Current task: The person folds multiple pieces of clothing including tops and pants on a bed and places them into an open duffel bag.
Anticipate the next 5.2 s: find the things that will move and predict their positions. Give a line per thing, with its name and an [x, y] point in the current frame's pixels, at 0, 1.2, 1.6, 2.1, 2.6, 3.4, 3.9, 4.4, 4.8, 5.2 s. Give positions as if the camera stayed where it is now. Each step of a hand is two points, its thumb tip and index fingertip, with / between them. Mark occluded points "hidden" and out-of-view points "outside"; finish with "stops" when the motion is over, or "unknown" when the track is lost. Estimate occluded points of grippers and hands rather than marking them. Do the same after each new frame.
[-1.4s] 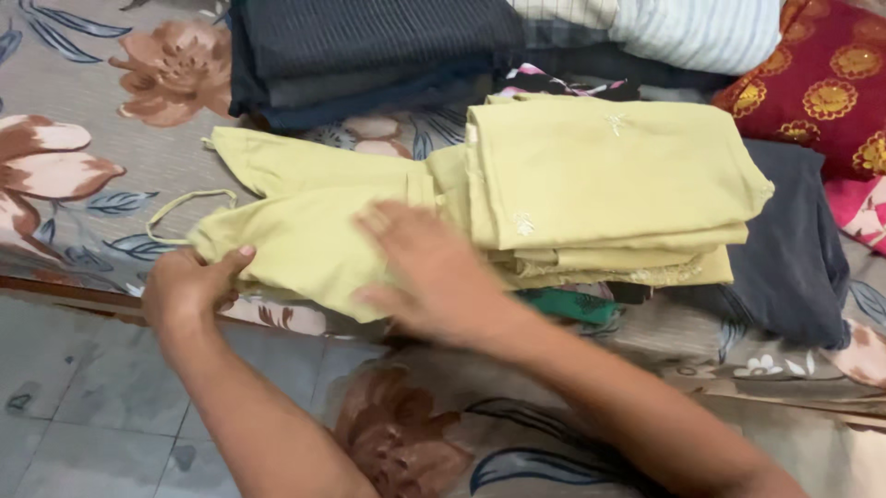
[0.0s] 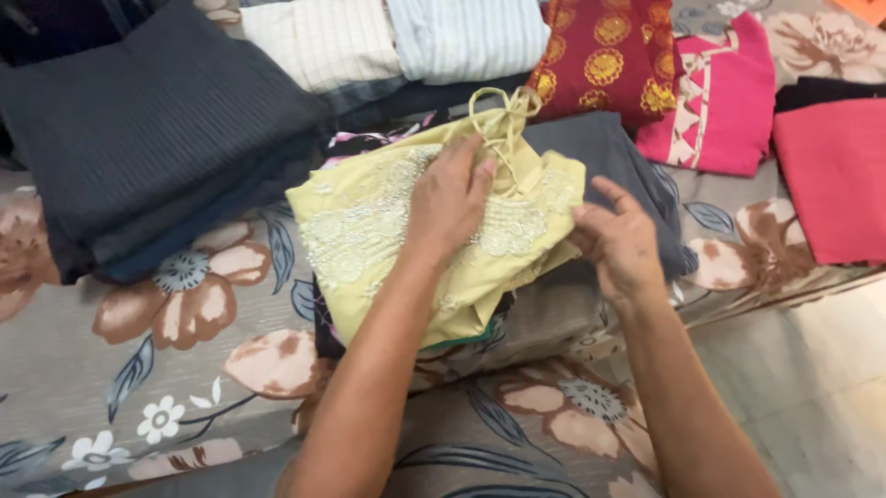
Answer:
pale yellow embroidered top: [436, 228] [406, 224] [409, 219] [402, 216] [402, 221] [416, 239] [422, 250] [415, 243] [420, 236] [439, 225]
left hand: [490, 155]/[478, 127] [392, 309]/[374, 273] [362, 289]/[363, 271] [374, 285]/[365, 262] [385, 301]/[376, 281] [359, 202]/[316, 205] [386, 290]/[382, 292] [308, 285]/[309, 286] [393, 277]/[388, 255] [303, 287]/[305, 272]
right hand: [575, 206]/[587, 176] [442, 268]/[416, 230] [441, 289]/[407, 232] [430, 235]/[414, 209] [494, 257]/[506, 165] [509, 193]/[506, 178] [427, 140]/[425, 95] [388, 224]/[385, 171] [428, 196]/[425, 157] [448, 190]/[442, 153]

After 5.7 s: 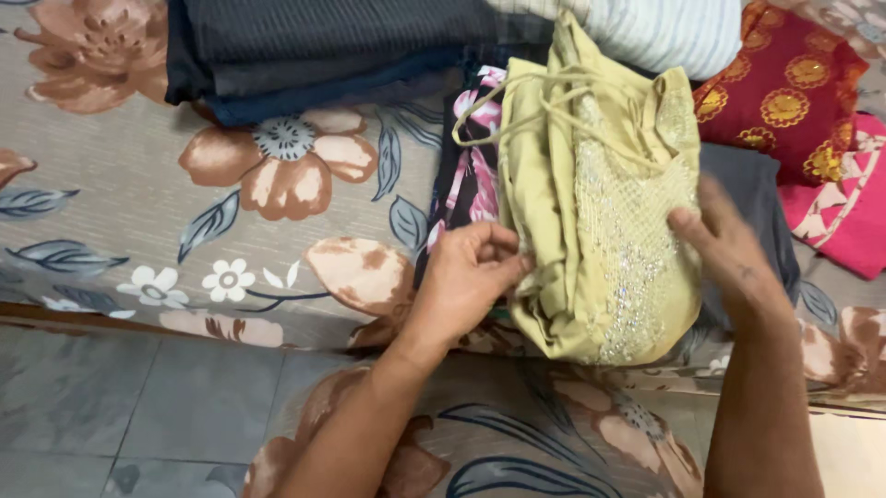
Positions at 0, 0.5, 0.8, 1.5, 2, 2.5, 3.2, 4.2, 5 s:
pale yellow embroidered top: [602, 214] [590, 220] [612, 207] [581, 220] [590, 212] [579, 227] [596, 202] [598, 210] [607, 207]
left hand: [529, 260]/[526, 249] [502, 256]/[509, 241] [576, 235]/[565, 246] [506, 235]/[491, 210] [619, 202]/[622, 130] [614, 205]/[628, 138] [640, 187]/[642, 124] [563, 121]/[544, 110] [578, 105]/[562, 111]
right hand: [666, 208]/[696, 173] [633, 215]/[640, 197] [647, 200]/[653, 175] [567, 223]/[625, 150] [655, 71]/[687, 29] [654, 91]/[662, 101] [594, 17]/[587, 16] [572, 67]/[584, 30] [672, 57]/[671, 46]

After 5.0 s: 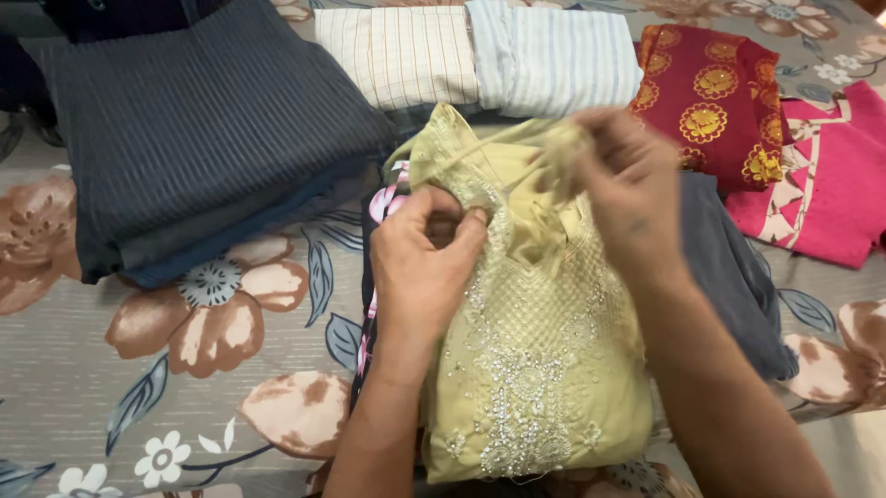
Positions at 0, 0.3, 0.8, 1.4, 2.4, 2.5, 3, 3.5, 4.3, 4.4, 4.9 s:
pale yellow embroidered top: [533, 307] [537, 310] [536, 316] [530, 321] [533, 325] [533, 325] [532, 322] [536, 312] [547, 311] stops
left hand: [475, 215]/[463, 222] [457, 204]/[438, 204] [487, 213]/[461, 178] [455, 194]/[458, 187] [442, 199]/[401, 138] [437, 190]/[393, 132] [432, 193]/[394, 163] [456, 259]/[431, 211] [511, 261]/[480, 195] [509, 251]/[494, 193] [502, 231]/[494, 195]
right hand: [551, 149]/[550, 136] [609, 204]/[604, 148] [488, 159]/[485, 156] [514, 147]/[484, 158] [462, 141]/[457, 138] [471, 149]/[460, 137] [458, 146]/[445, 140] [449, 154]/[439, 144] [563, 174]/[561, 162] [566, 164]/[561, 149] [542, 208]/[531, 188]

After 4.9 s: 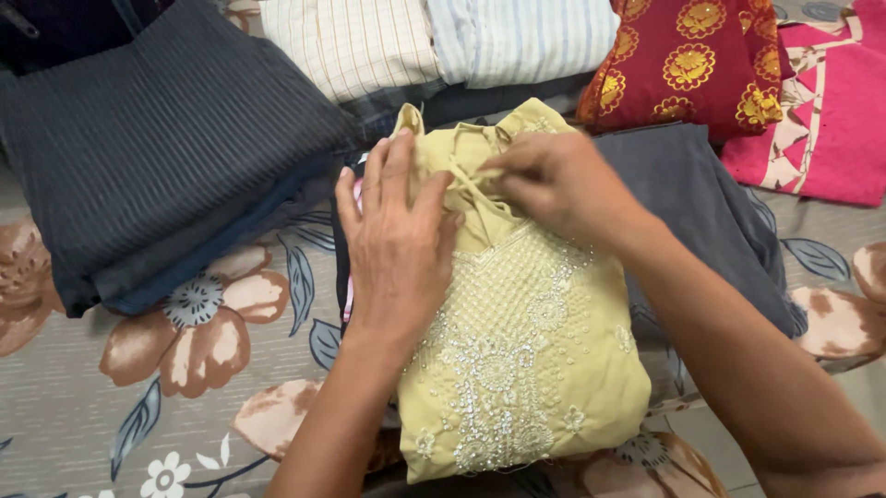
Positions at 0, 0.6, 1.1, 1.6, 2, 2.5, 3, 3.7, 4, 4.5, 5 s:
left hand: [457, 214]/[441, 177] [434, 178]/[432, 154] [404, 155]/[402, 142] [440, 188]/[439, 168] [452, 232]/[436, 152] [478, 282]/[475, 263] [481, 267]/[481, 254] [474, 261]/[484, 252] [463, 265]/[487, 254] [473, 244]/[473, 228] [435, 269]/[392, 260]
right hand: [497, 184]/[486, 163] [503, 194]/[489, 133] [539, 134]/[531, 117] [491, 198]/[488, 170] [487, 208]/[474, 186] [483, 229]/[472, 212] [508, 262]/[507, 263] [522, 181]/[501, 154] [505, 127]/[509, 111] [536, 165]/[540, 102] [559, 263]/[559, 229]

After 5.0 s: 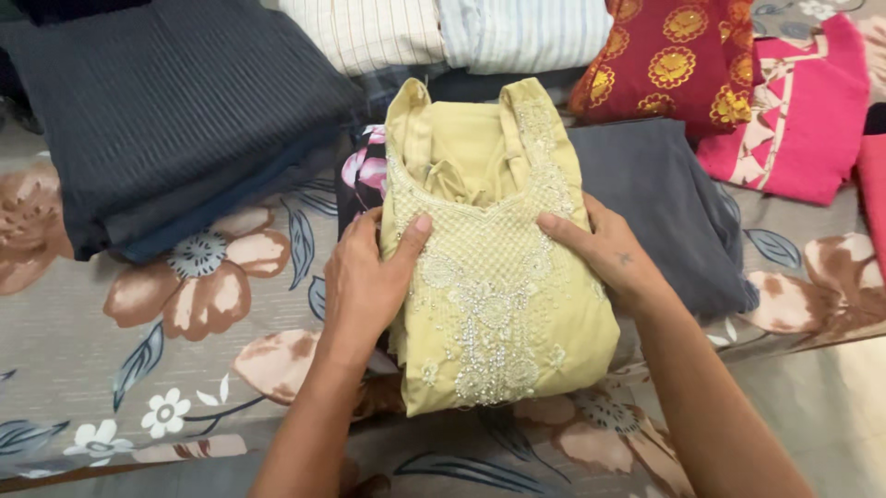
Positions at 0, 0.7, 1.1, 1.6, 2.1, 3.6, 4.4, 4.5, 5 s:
pale yellow embroidered top: [491, 256] [475, 263] [502, 253] [469, 256] [474, 258] [603, 209] [634, 192] stops
bright pink top with cream floral trim: [796, 118] [796, 118] [796, 118] [796, 118] [796, 118] [796, 118] [798, 99] [786, 101] [805, 117]
left hand: [427, 216]/[387, 212] [397, 234]/[375, 232] [433, 210]/[393, 202] [392, 240]/[379, 222] [396, 239]/[372, 241] [567, 156]/[525, 119] [727, 176]/[680, 141] [721, 184]/[671, 153] [721, 164]/[670, 144]
right hand: [541, 219]/[543, 194] [485, 237]/[512, 170] [548, 188]/[564, 163] [474, 216]/[507, 143] [504, 190]/[519, 144] [580, 154]/[589, 120] [719, 173]/[770, 118] [726, 164]/[756, 113] [865, 185]/[842, 142]

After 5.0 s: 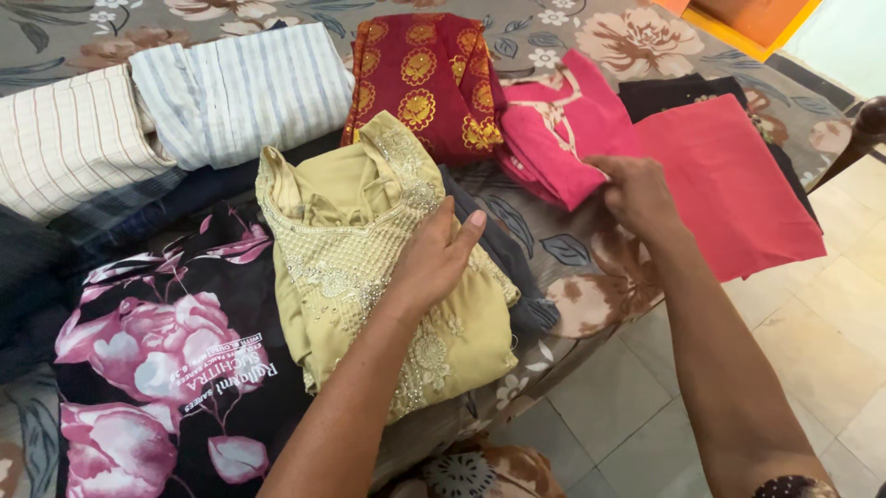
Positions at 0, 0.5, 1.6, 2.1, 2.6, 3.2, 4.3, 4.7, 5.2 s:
bright pink top with cream floral trim: [565, 131] [585, 297] [129, 490] outside outside [182, 462] [167, 437] stops
folded coral red cloth: [727, 191] [727, 191] hidden hidden hidden hidden [736, 156] [482, 295] [402, 303]
left hand: [480, 217]/[444, 198] [559, 288]/[502, 252] [93, 459]/[88, 402] [74, 469]/[35, 431] [46, 452]/[0, 421] [116, 376]/[8, 329] [590, 267]/[552, 251] [434, 287]/[489, 271] [308, 274]/[200, 234]
right hand: [617, 189]/[587, 156] [648, 396]/[620, 341] [281, 382]/[296, 333] outside [262, 352]/[241, 306] [183, 387]/[171, 312] [728, 157]/[732, 147] [508, 397]/[504, 312] [440, 259]/[469, 187]

